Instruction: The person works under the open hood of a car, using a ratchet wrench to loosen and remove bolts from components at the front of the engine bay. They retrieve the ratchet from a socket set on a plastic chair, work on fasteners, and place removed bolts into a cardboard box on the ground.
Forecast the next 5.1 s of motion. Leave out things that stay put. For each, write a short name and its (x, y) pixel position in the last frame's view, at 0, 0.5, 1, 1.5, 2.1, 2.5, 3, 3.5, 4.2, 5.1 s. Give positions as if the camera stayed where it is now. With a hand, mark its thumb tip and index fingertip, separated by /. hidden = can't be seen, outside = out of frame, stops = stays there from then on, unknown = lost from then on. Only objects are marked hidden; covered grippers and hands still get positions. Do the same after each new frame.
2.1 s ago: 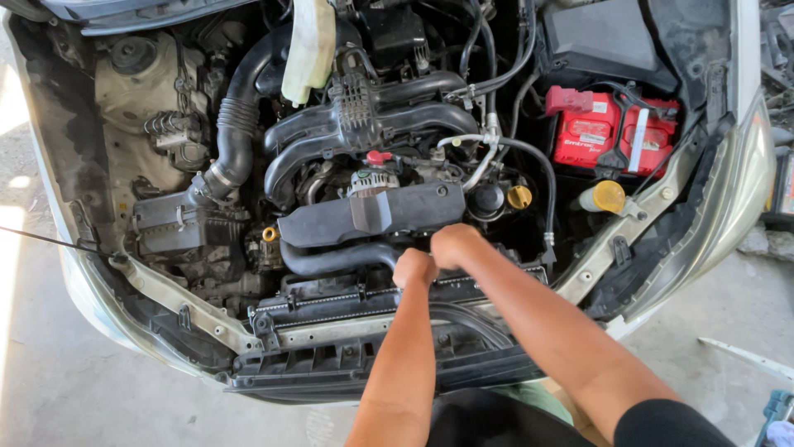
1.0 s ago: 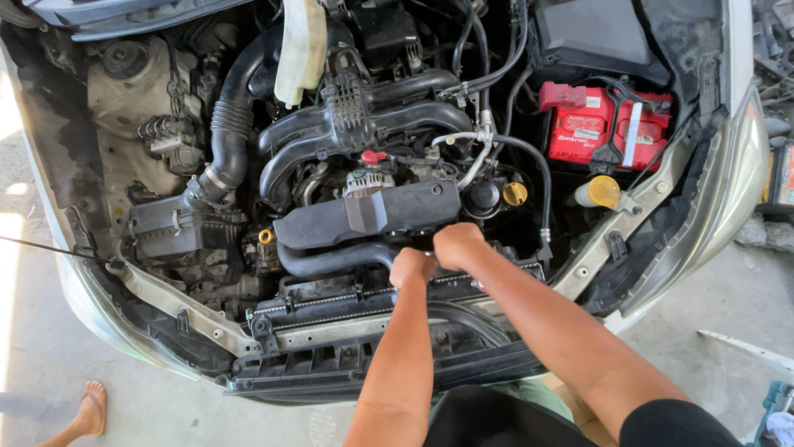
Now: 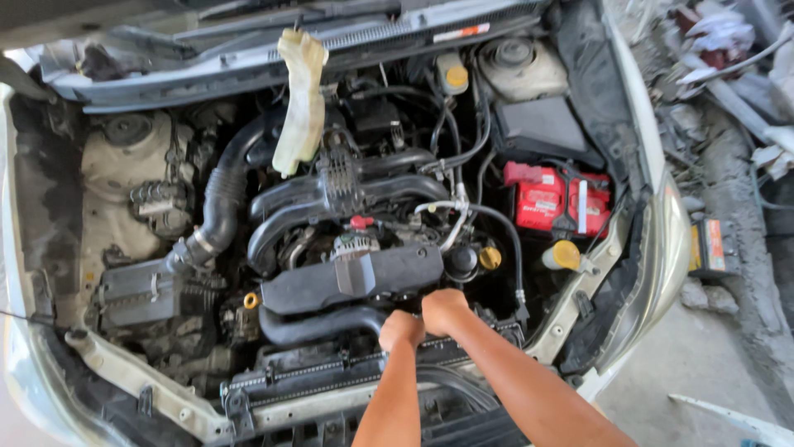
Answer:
chrome ratchet wrench: (435, 317) (437, 315) (429, 313) (416, 316) (434, 307) (418, 308) (420, 309) (406, 301) (424, 316) (409, 315)
right hand: (431, 318)/(435, 316) (466, 319)/(452, 319) (454, 317)/(450, 317) (431, 314)/(433, 313) (462, 312)/(447, 308) (436, 301)/(437, 300) (443, 308)/(442, 307) (419, 318)/(422, 313) (417, 323)/(427, 328) (416, 323)/(427, 323)

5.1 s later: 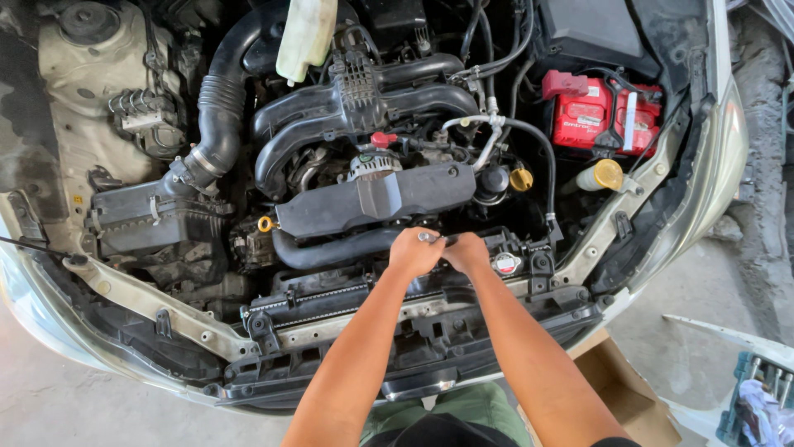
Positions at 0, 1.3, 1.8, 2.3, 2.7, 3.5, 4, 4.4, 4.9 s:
left hand: (442, 239)/(440, 245) (439, 238)/(438, 239) (436, 235)/(438, 241) (434, 230)/(435, 243) (433, 230)/(434, 242) stops

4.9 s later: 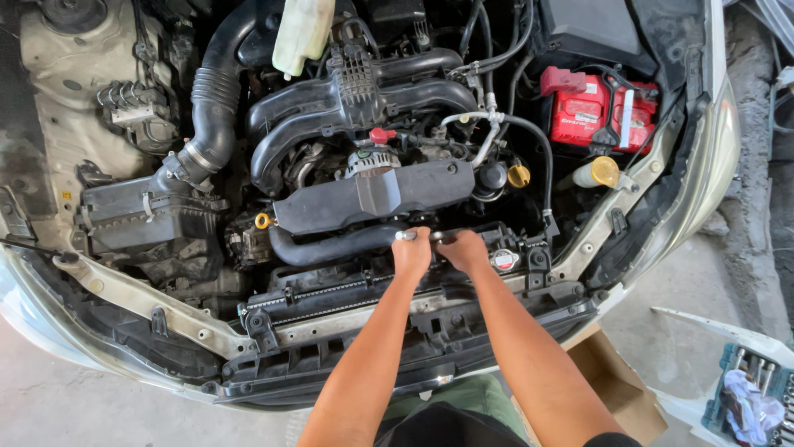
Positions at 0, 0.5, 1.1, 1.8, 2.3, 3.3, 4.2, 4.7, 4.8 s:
chrome ratchet wrench: (413, 236) (411, 232) (414, 233) (399, 237) stops
left hand: (425, 228)/(426, 231) (424, 225)/(425, 227) (425, 223)/(426, 225) (403, 228)/(413, 226) (401, 233)/(413, 230) stops

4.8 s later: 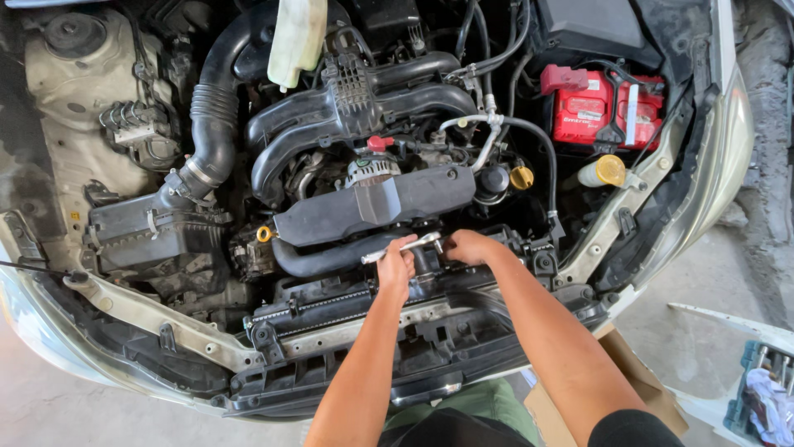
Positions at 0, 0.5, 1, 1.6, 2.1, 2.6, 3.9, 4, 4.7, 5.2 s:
chrome ratchet wrench: (401, 248) (401, 250) (399, 251) (389, 242) (426, 292) (431, 305) (610, 436) outside outside outside
small dark bolt: hidden hidden hidden (472, 231) hidden hidden hidden outside hidden hidden
left hand: (401, 242)/(415, 236) (402, 242)/(416, 237) (399, 244)/(414, 237) (387, 233)/(403, 227) (421, 283)/(440, 276) (425, 300)/(444, 293) outside/(623, 431) outside (559, 386)/(557, 383) (528, 370)/(524, 370)
right hand: (441, 259)/(440, 255) (443, 256)/(441, 254) (440, 245)/(438, 242) (477, 218)/(473, 219) (421, 337)/(428, 332) (430, 350)/(430, 338) (617, 425)/(596, 412) outside/(627, 446) outside outside

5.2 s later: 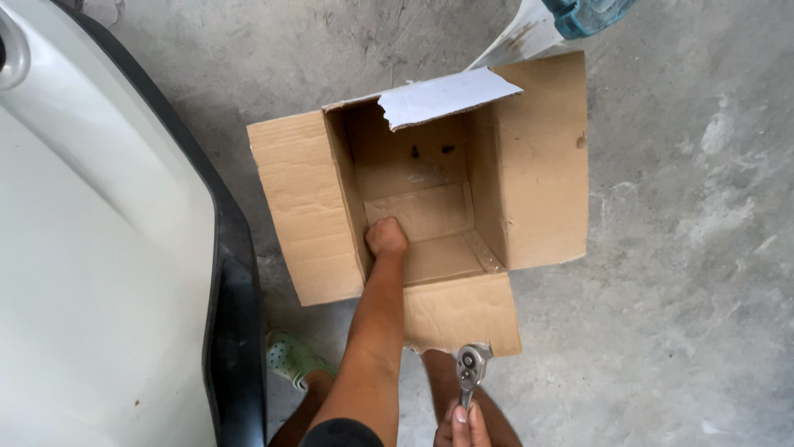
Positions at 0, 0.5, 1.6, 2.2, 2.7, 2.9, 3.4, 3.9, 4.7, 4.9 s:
chrome ratchet wrench: (468, 387) (456, 359) outside outside outside outside outside outside outside outside
left hand: (391, 227)/(393, 227) (394, 226)/(392, 224) outside outside outside outside outside outside outside outside
right hand: (456, 386)/(448, 396) (451, 367)/(443, 372) outside outside outside outside outside outside outside outside

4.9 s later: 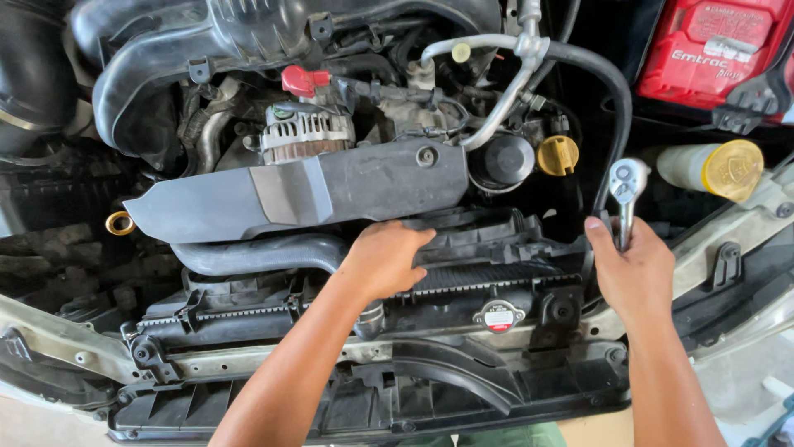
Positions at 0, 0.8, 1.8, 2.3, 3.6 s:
chrome ratchet wrench: (625, 216) (634, 236) (571, 301) (450, 334) (474, 341)
black plastic radiator fan shroud: (488, 243) (494, 231) (492, 194) stops
left hand: (421, 275)/(431, 234) (432, 248)/(435, 222) (360, 274)/(340, 288) (392, 273)/(370, 264) (401, 248)/(374, 250)
right hand: (594, 224)/(605, 237) (596, 249)/(617, 245) (543, 318)/(549, 313) (425, 348)/(439, 344) (444, 351)/(451, 352)

